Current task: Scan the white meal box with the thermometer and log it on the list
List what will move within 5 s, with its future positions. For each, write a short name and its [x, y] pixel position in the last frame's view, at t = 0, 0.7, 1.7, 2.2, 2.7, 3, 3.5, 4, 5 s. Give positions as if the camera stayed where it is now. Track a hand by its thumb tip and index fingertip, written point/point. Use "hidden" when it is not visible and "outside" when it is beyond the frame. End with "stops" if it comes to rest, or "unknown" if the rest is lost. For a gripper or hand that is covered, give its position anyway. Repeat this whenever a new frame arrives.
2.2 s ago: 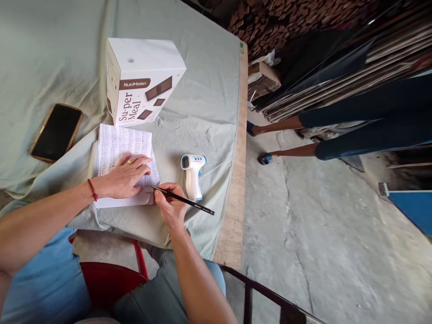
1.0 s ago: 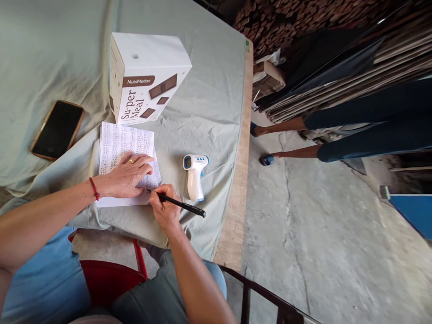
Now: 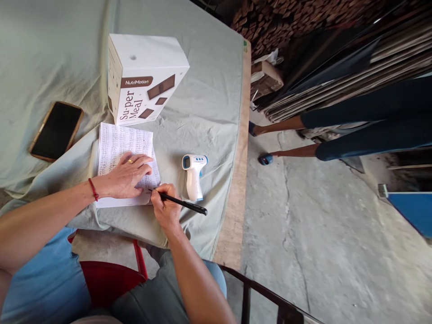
black pen: [179, 202] [179, 202] [181, 201] [162, 190] stops
white and blue infrared thermometer: [194, 175] [194, 175] [194, 175] [194, 175] [190, 167] [190, 167] [179, 167] [180, 165] [199, 160]
white Super Meal box: [144, 82] [144, 82] [144, 82] [144, 82] [139, 82] [150, 73] [168, 117] [167, 117] [145, 66]
left hand: [139, 186]/[146, 180] [139, 186]/[147, 180] [138, 186]/[146, 180] [126, 149]/[127, 144] [121, 119]/[110, 88] [129, 119]/[123, 100] [145, 141]/[142, 132] [144, 142]/[143, 129] [131, 123]/[121, 101]
right hand: [157, 192]/[157, 197] [157, 192]/[157, 197] [159, 191]/[159, 196] [173, 184]/[165, 168] [182, 176]/[191, 167] [190, 177]/[190, 165] [178, 179]/[177, 166] [179, 180]/[177, 171] [187, 175]/[198, 168]

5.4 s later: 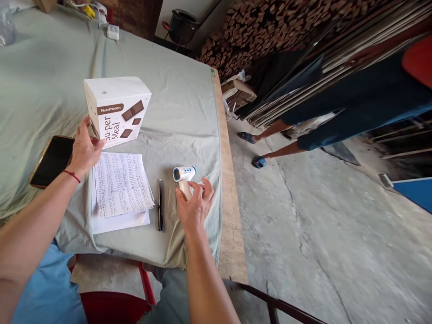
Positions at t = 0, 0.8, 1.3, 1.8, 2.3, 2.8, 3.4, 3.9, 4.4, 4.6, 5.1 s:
black pen: [160, 205] [177, 197] [182, 218] [174, 224] [170, 226] [170, 225] [170, 225] [171, 223] [171, 224] [172, 222] [166, 220]
white Super Meal box: [123, 113] [117, 119] stops
right hand: [178, 188]/[184, 187] [172, 202]/[176, 190] [161, 207]/[163, 207] [149, 217]/[148, 217] [147, 217]/[146, 220] [148, 217]/[147, 219] [148, 217]/[148, 219] [149, 217]/[149, 220] [150, 216]/[150, 219] [150, 215]/[150, 220] [160, 205]/[163, 194]

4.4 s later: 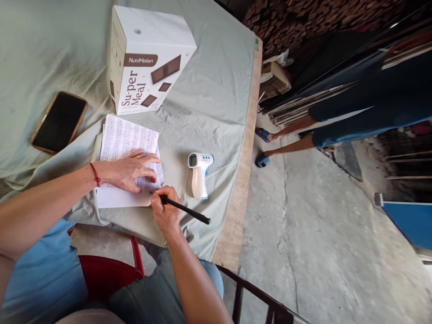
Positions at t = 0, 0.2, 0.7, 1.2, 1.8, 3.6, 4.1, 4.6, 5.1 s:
black pen: [180, 207] [181, 206] [174, 203] [175, 195] [163, 183] hidden [174, 211] [206, 210] [173, 205]
paper list sheets: [128, 162] [128, 162] [128, 162] [128, 169] [122, 170] [126, 173] [173, 186] [149, 200] [134, 199]
left hand: [138, 188]/[152, 186] [137, 188]/[152, 186] [130, 139]/[142, 131] [125, 189]/[135, 143] [91, 159]/[89, 158] [111, 130]/[106, 120] [134, 104]/[127, 113] [115, 183]/[117, 156] [106, 151]/[103, 150]
right hand: [156, 196]/[156, 199] [157, 195]/[157, 200] [170, 186]/[176, 175] [173, 176]/[168, 172] [162, 169]/[164, 165] unknown

